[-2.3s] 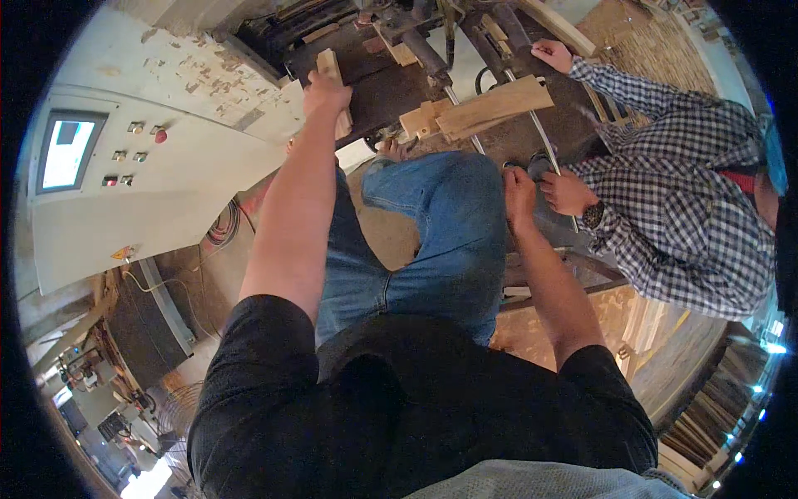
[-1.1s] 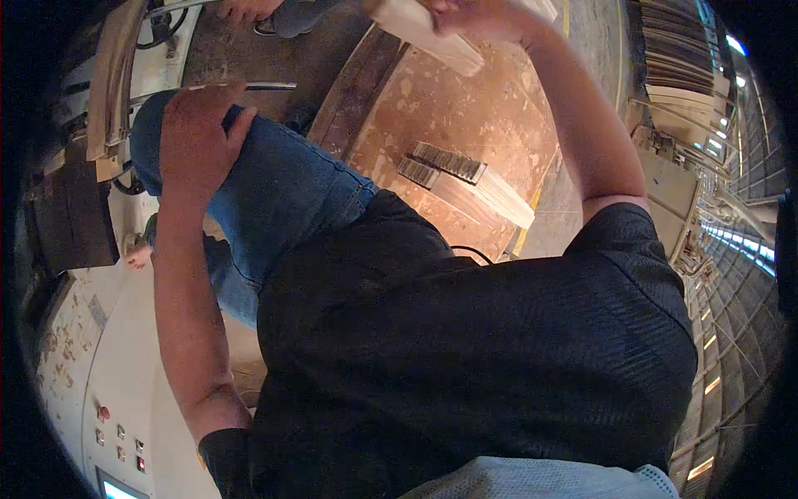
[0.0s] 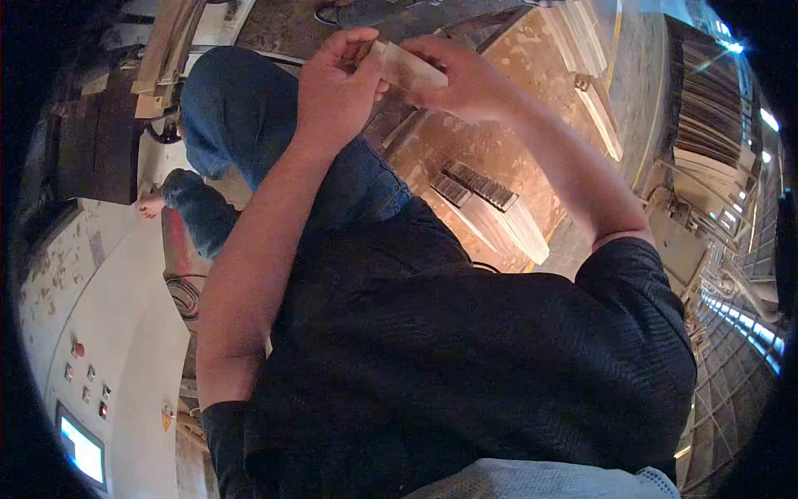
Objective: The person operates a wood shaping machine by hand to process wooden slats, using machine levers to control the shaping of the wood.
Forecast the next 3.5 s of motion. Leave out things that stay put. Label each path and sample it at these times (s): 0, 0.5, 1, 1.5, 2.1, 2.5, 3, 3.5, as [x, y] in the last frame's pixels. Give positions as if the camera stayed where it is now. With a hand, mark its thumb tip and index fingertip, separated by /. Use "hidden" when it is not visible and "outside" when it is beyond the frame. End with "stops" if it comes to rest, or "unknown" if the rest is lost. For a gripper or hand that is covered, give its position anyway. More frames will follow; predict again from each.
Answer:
short wooden slat: [407, 67] [402, 67] [403, 72] [470, 132] [471, 155] [480, 156] hidden hidden
left hand: [384, 59]/[379, 40] [396, 84]/[391, 42] [403, 78]/[375, 20] [390, 84]/[385, 40] [394, 83]/[394, 45] [421, 85]/[425, 56] [60, 245]/[42, 243] [175, 431]/[159, 440]
right hand: [414, 99]/[403, 57] [403, 100]/[396, 47] [407, 103]/[399, 60] [463, 156]/[460, 124] [466, 168]/[461, 148] [479, 167]/[465, 158] [288, 32]/[293, 24] [313, 56]/[314, 56]

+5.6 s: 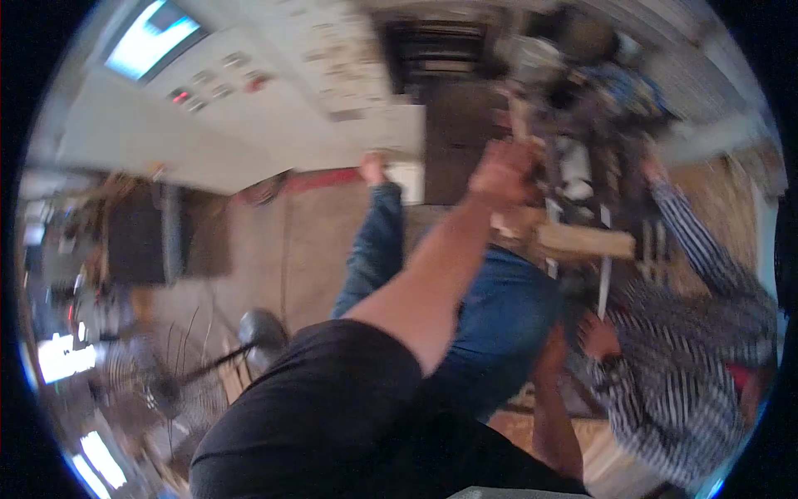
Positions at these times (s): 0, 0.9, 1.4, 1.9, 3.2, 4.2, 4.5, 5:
short wooden slat: hidden [584, 236] [584, 236] [584, 236] [585, 229] [523, 134] [535, 132] [528, 133]
left hand: [540, 186]/[542, 153] [536, 172]/[540, 141] [536, 171]/[539, 139] [532, 167]/[535, 142] [555, 238]/[559, 207] [533, 137]/[523, 129] [521, 133]/[519, 122] [535, 141]/[522, 129]
right hand: [553, 335]/[555, 325] [533, 338]/[539, 332] [534, 337]/[538, 334] [534, 335]/[540, 331] [535, 328]/[538, 325] [539, 337]/[541, 330] stops

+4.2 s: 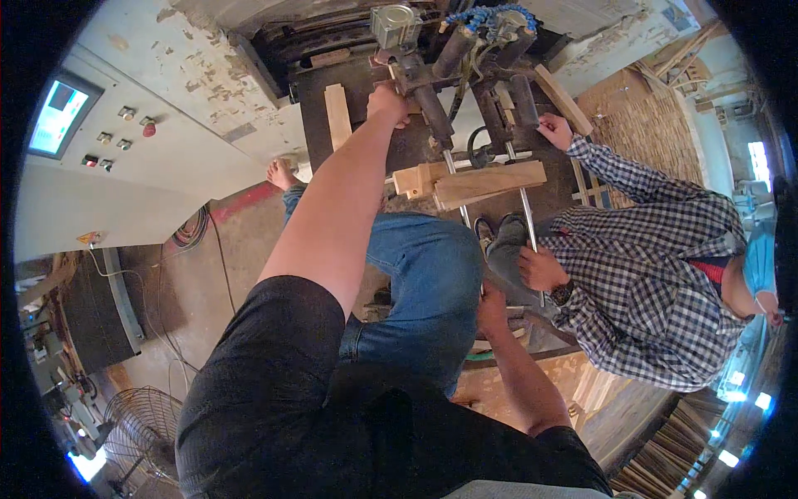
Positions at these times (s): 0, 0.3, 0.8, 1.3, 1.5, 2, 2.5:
left hand: [406, 102]/[395, 97] [394, 101]/[391, 92] [409, 105]/[394, 98] [392, 226]/[390, 220] [369, 287]/[372, 277] [357, 287]/[356, 287] [313, 107]/[312, 92]
right hand: [474, 287]/[474, 281] [476, 291]/[476, 283] [477, 289]/[479, 283] [470, 278]/[474, 276] stops

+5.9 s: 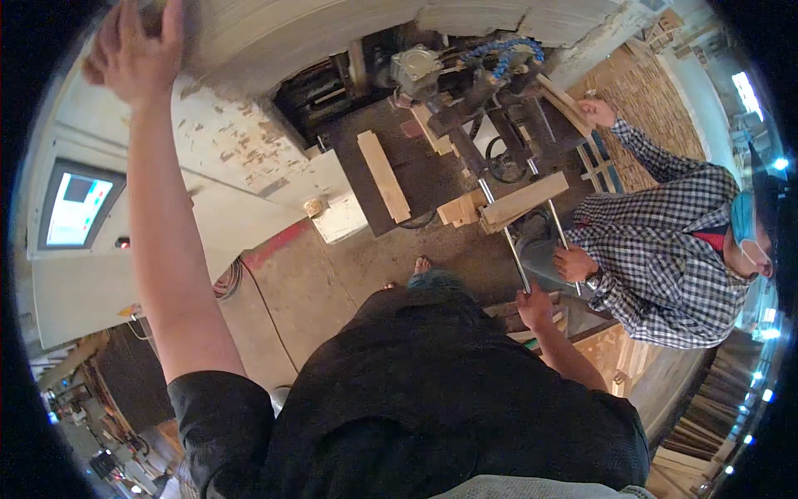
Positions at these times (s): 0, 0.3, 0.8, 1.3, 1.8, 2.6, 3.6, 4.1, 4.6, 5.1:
short wooden slat: [431, 130] [431, 130] [431, 130] [431, 130] [431, 130] [431, 130] [431, 130] [431, 130] [426, 130] [413, 158]
left hand: outside [149, 13]/[119, 16] [157, 12]/[120, 13] [163, 4]/[125, 8] [154, 7]/[122, 16] [223, 20]/[200, 13] [433, 158]/[430, 131] [435, 156]/[429, 129] [435, 158]/[429, 128] [406, 198]/[412, 171]
right hand: [521, 293]/[529, 290] [515, 295]/[523, 295] [517, 295]/[523, 295] [513, 293]/[516, 295] [511, 284]/[518, 288] stops

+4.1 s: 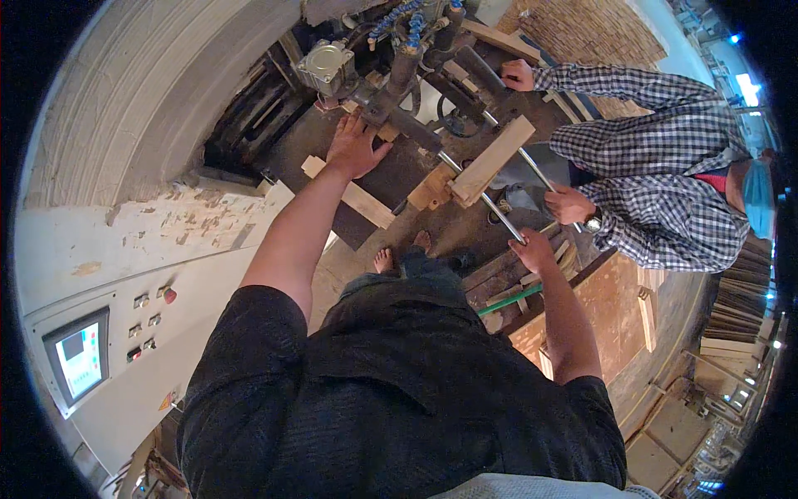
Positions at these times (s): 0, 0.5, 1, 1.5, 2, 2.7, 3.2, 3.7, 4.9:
short wooden slat: [354, 196] [354, 196] [354, 196] [354, 196] [354, 196] [354, 196] [354, 196] [382, 222] [558, 381]
short wooden slat: [372, 122] [370, 125] [366, 170] [345, 198] [345, 198] [345, 198] [345, 198] [405, 232] [566, 401]
short wooden slat: [494, 158] [494, 158] [494, 158] [496, 152] [370, 134] [365, 126] [375, 114] stops
left hand: [391, 142]/[374, 115] [390, 144]/[374, 113] [375, 199]/[371, 169] [495, 178]/[492, 147] [381, 150]/[356, 128] [368, 122]/[360, 125] [365, 133]/[354, 129] [338, 207]/[355, 188] [510, 331]/[536, 320]
right hand: [510, 243]/[520, 239] [511, 241]/[522, 238] [511, 240]/[521, 238] [510, 241]/[521, 239] [511, 241]/[521, 240] [512, 239]/[522, 238] [509, 239]/[519, 236] [503, 241]/[509, 236] [534, 337]/[533, 326]

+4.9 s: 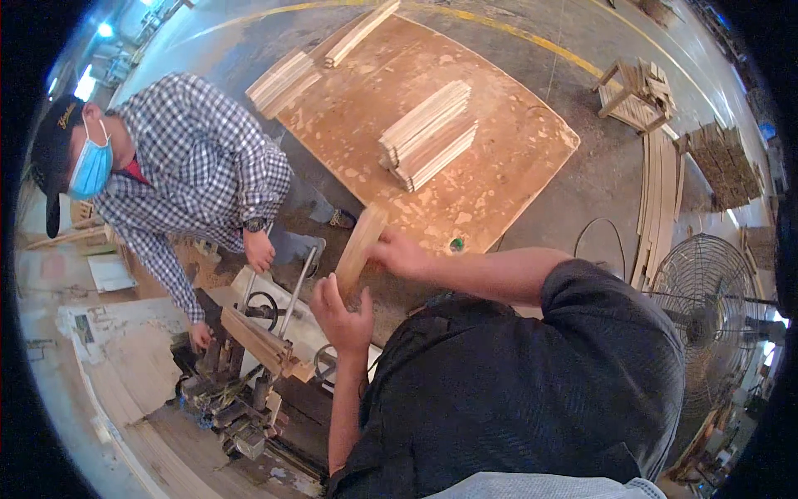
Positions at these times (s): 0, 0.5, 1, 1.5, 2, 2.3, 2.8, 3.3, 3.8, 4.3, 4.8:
short wooden slat: [358, 253] [450, 147] [441, 143] [429, 151] [439, 147] [439, 147] hidden hidden hidden hidden hidden
short wooden slat: [362, 249] [449, 141] [439, 137] [426, 145] [437, 141] [437, 141] hidden hidden hidden hidden hidden
left hand: [361, 290]/[333, 277] [417, 336]/[410, 327] [394, 370]/[397, 367] [402, 369]/[405, 370] [412, 373]/[411, 376] [402, 369]/[399, 369] [435, 374]/[424, 376] [425, 357]/[413, 360] [425, 364]/[416, 366] [424, 365]/[414, 367] [418, 356]/[407, 360]
right hand: [365, 249]/[363, 244] [451, 132]/[448, 138] [463, 133]/[463, 133] [463, 129]/[460, 115] [443, 197]/[438, 187] [370, 218]/[369, 200] [435, 260]/[423, 244] [435, 254]/[423, 245] [430, 246]/[419, 241] [424, 243]/[412, 232] [424, 242]/[412, 231]

